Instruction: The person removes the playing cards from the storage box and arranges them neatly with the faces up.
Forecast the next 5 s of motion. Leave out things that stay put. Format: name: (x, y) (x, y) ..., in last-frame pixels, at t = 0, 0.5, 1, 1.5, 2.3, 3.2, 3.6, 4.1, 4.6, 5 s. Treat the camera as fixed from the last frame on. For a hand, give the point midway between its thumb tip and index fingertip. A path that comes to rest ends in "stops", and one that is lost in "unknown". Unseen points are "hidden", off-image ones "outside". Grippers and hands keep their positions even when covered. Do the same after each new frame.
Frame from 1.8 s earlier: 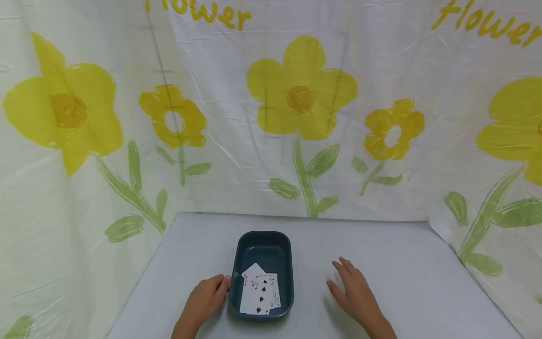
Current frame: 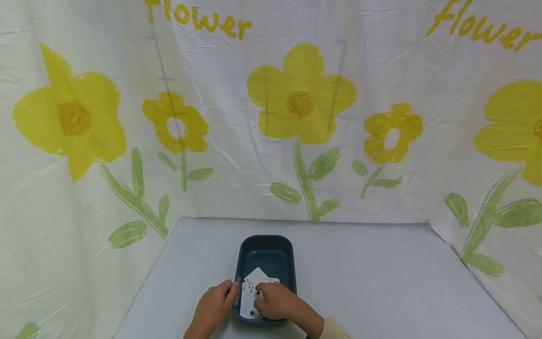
three of spades playing card: (253, 300) (251, 294) (250, 292) (249, 291) (248, 285) (265, 259) (298, 249) (310, 264) (310, 268) (310, 269)
right hand: (251, 298) (251, 286) (258, 280) (256, 279) (251, 282) (270, 256) (302, 247) (313, 260) (315, 261) (320, 261)

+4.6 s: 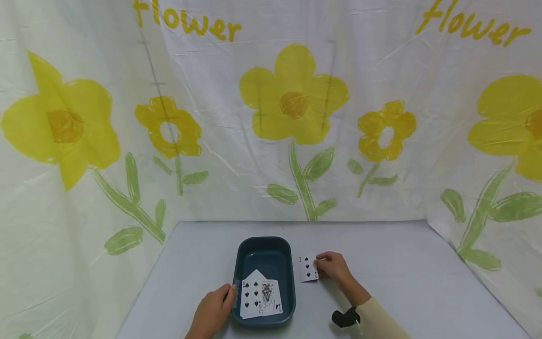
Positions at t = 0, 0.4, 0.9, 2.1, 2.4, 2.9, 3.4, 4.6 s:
right hand: (313, 262) (318, 261) (295, 260) (260, 281) (258, 281) (259, 281) (260, 277) (249, 287)

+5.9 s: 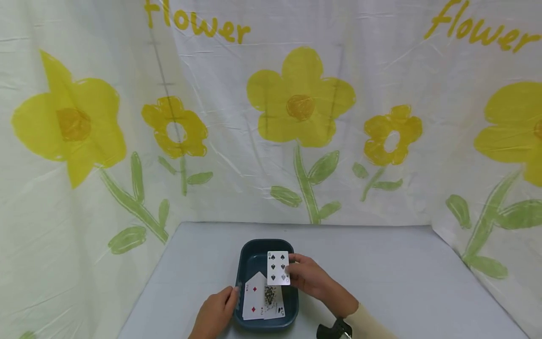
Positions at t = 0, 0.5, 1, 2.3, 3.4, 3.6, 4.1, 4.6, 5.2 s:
six of spades playing card: (278, 267) (311, 267) (331, 271) stops
right hand: (279, 264) (313, 265) (332, 267) (345, 267) (296, 261) (288, 264) (275, 276) (268, 284) (266, 285)

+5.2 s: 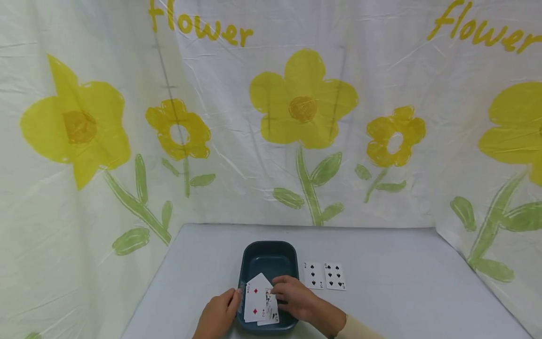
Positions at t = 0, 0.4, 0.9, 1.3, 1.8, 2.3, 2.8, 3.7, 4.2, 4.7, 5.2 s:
right hand: (269, 287) (267, 289) (265, 289) (263, 290) (262, 290) (261, 288) (262, 288) (253, 297) (256, 297) (258, 295) (258, 293)

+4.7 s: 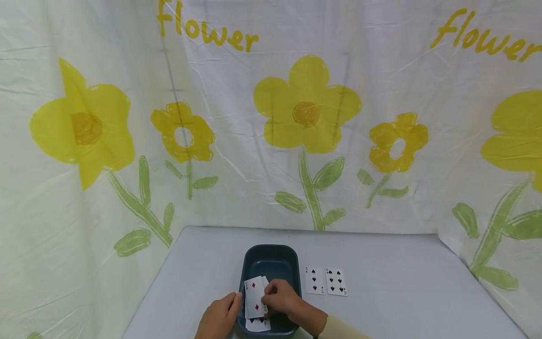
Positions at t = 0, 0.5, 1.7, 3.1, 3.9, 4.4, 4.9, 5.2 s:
two of diamonds playing card: (255, 297) (255, 295) (294, 279) (365, 282) stops
right hand: (259, 299) (259, 296) (295, 277) (370, 281) (371, 279) (369, 275) (332, 258) (313, 255)

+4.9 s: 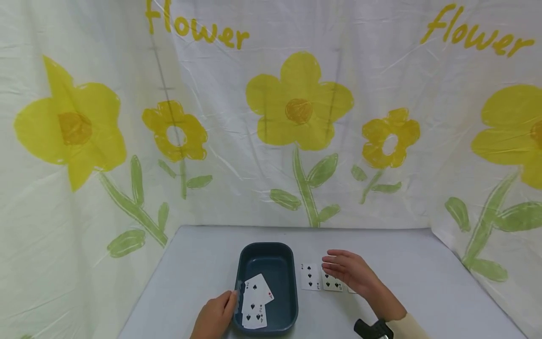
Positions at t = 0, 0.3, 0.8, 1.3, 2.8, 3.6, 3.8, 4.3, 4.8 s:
right hand: (327, 254) (307, 252) (278, 265) (260, 284) (260, 282) (258, 283) (256, 286) (251, 288) (252, 289)

